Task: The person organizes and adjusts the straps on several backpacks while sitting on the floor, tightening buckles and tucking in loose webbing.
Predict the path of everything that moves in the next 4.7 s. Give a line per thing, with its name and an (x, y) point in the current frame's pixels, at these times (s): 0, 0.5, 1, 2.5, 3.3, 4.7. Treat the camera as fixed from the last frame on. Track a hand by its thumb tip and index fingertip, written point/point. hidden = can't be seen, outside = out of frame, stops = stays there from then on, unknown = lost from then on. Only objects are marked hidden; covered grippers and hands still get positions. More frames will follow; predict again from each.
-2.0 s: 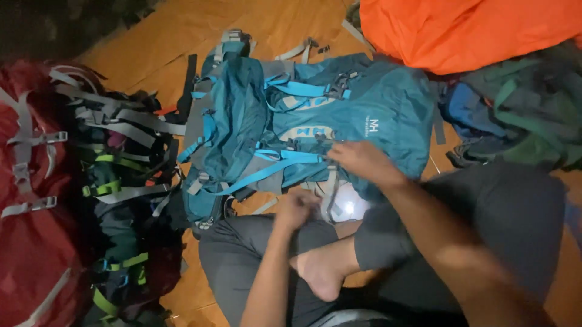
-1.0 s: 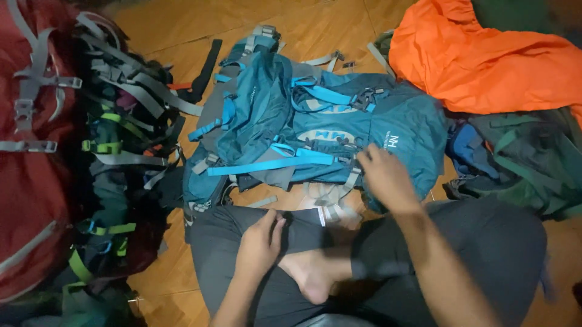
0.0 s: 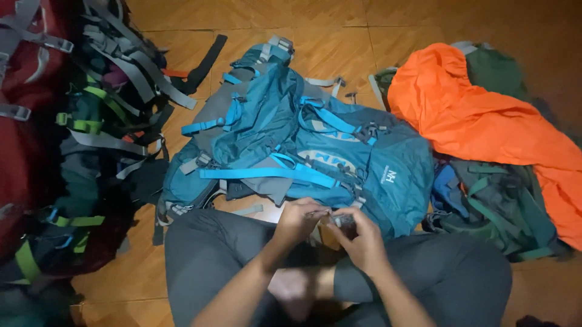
left hand: (321, 213)/(325, 208) (310, 179)/(306, 155) (296, 171)/(304, 165) (296, 191)/(288, 190) (291, 193)/(290, 198) (271, 153)/(268, 151)
right hand: (330, 228)/(333, 217) (302, 228)/(308, 199) (309, 187)/(308, 188) (309, 195)/(299, 189) (303, 178)/(301, 174) (350, 162)/(343, 175)

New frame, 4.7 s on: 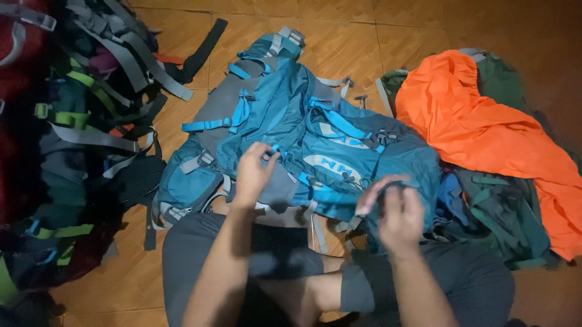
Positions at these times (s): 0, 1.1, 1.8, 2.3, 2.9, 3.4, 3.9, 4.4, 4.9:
teal backpack with blue straps: (311, 150) (311, 150) (309, 150) (313, 151) (313, 145) (322, 154) (325, 154) (324, 157) (318, 156)
left hand: (278, 158)/(275, 156) (269, 177)/(268, 166) (256, 152)/(269, 145) (253, 148)/(253, 144) (282, 191)/(287, 178) (238, 166)/(241, 176) (297, 191)/(291, 192) (282, 200)/(286, 207) (292, 218)/(287, 217)
right hand: (376, 183)/(366, 196) (286, 181)/(282, 175) (281, 165)/(279, 156) (295, 160)/(302, 148) (352, 201)/(341, 180) (347, 230)/(346, 202) (361, 217)/(368, 191) (314, 199)/(315, 188) (314, 180)/(307, 182)

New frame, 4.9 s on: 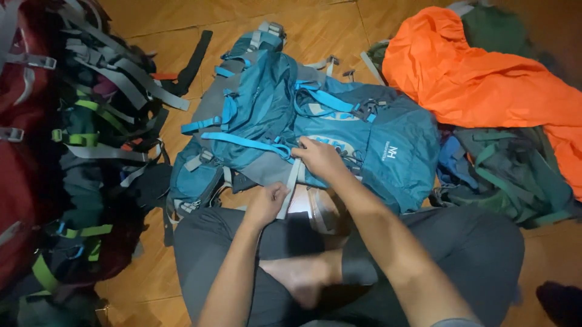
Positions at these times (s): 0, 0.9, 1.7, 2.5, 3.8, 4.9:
teal backpack with blue straps: (303, 128) (296, 132) (296, 145) (302, 134) (292, 129) (293, 135)
left hand: (287, 191)/(284, 192) (181, 199)/(159, 196) (137, 273)/(142, 246) (219, 155)/(213, 144) (258, 146)/(261, 145) (240, 153)/(240, 140)
right hand: (303, 152)/(296, 155) (321, 188)/(315, 176) (347, 192)/(341, 179) (257, 175)/(250, 164) (289, 165)/(291, 162) (291, 155)/(286, 151)

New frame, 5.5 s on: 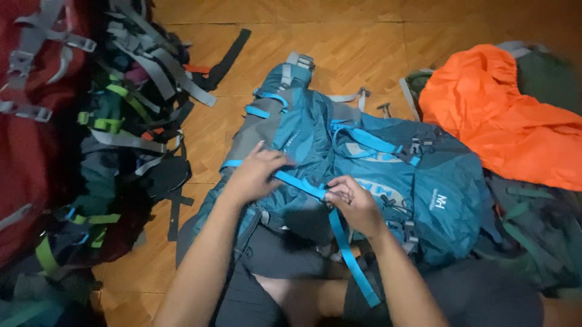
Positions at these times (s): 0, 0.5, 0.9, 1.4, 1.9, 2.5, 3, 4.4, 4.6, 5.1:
left hand: (283, 186)/(288, 171) (307, 173)/(310, 168) (311, 180)/(309, 172) (315, 187)/(315, 177) (308, 188)/(308, 178) (284, 166)/(272, 165) (269, 168)/(262, 168) (303, 175)/(320, 166) (308, 176)/(296, 184) (276, 214)/(285, 191)
right hand: (328, 194)/(327, 185) (318, 196)/(321, 177) (322, 188)/(325, 178) (321, 190)/(319, 178) (313, 192)/(316, 177) (304, 183)/(309, 179) (289, 186)/(297, 174) (339, 174)/(336, 160) (346, 176)/(339, 170) (346, 257)/(355, 215)

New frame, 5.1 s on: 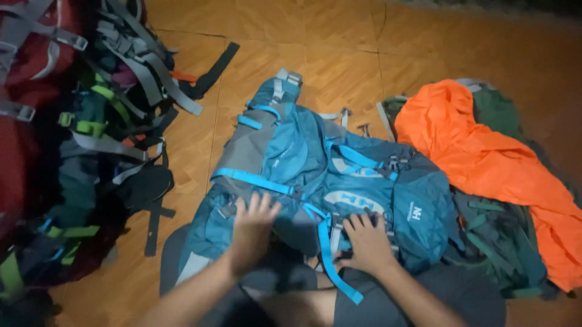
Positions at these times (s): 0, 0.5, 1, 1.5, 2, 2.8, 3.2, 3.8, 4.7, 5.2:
teal backpack with blue straps: (329, 183) (340, 191) (328, 180) (329, 184) (329, 185) (316, 187) (312, 183) (311, 182) (330, 172) (353, 175)
left hand: (269, 222)/(279, 199) (278, 242)/(285, 218) (249, 153)/(241, 153) (265, 143)/(273, 128) (243, 138)/(244, 114) (226, 137)/(229, 120) (260, 138)/(261, 125) (264, 143)/(262, 126) (307, 144)/(312, 114) (318, 132)/(319, 124)
right hand: (335, 263)/(343, 223) (397, 248)/(378, 227) (275, 184)/(280, 159) (317, 159)/(335, 147) (330, 152)/(325, 144) (268, 138)/(269, 130) (293, 128)/(291, 121) (267, 136)/(274, 141) (324, 131)/(314, 119) (332, 156)/(333, 136)

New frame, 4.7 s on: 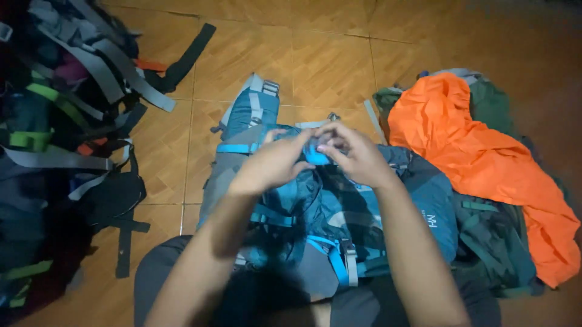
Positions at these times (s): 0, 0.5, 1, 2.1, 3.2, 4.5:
teal backpack with blue straps: (332, 200) (354, 196) (349, 194) (355, 192) (354, 195) (348, 201)
left hand: (306, 166)/(312, 132) (318, 151)/(319, 141) (323, 158)/(323, 156) (318, 149)/(319, 151) (320, 143)/(307, 147) (331, 186)/(337, 163)
right hand: (325, 151)/(315, 137) (329, 170)/(331, 149) (336, 169)/(339, 160) (333, 160)/(332, 146) (317, 160)/(323, 147) (362, 181)/(369, 160)

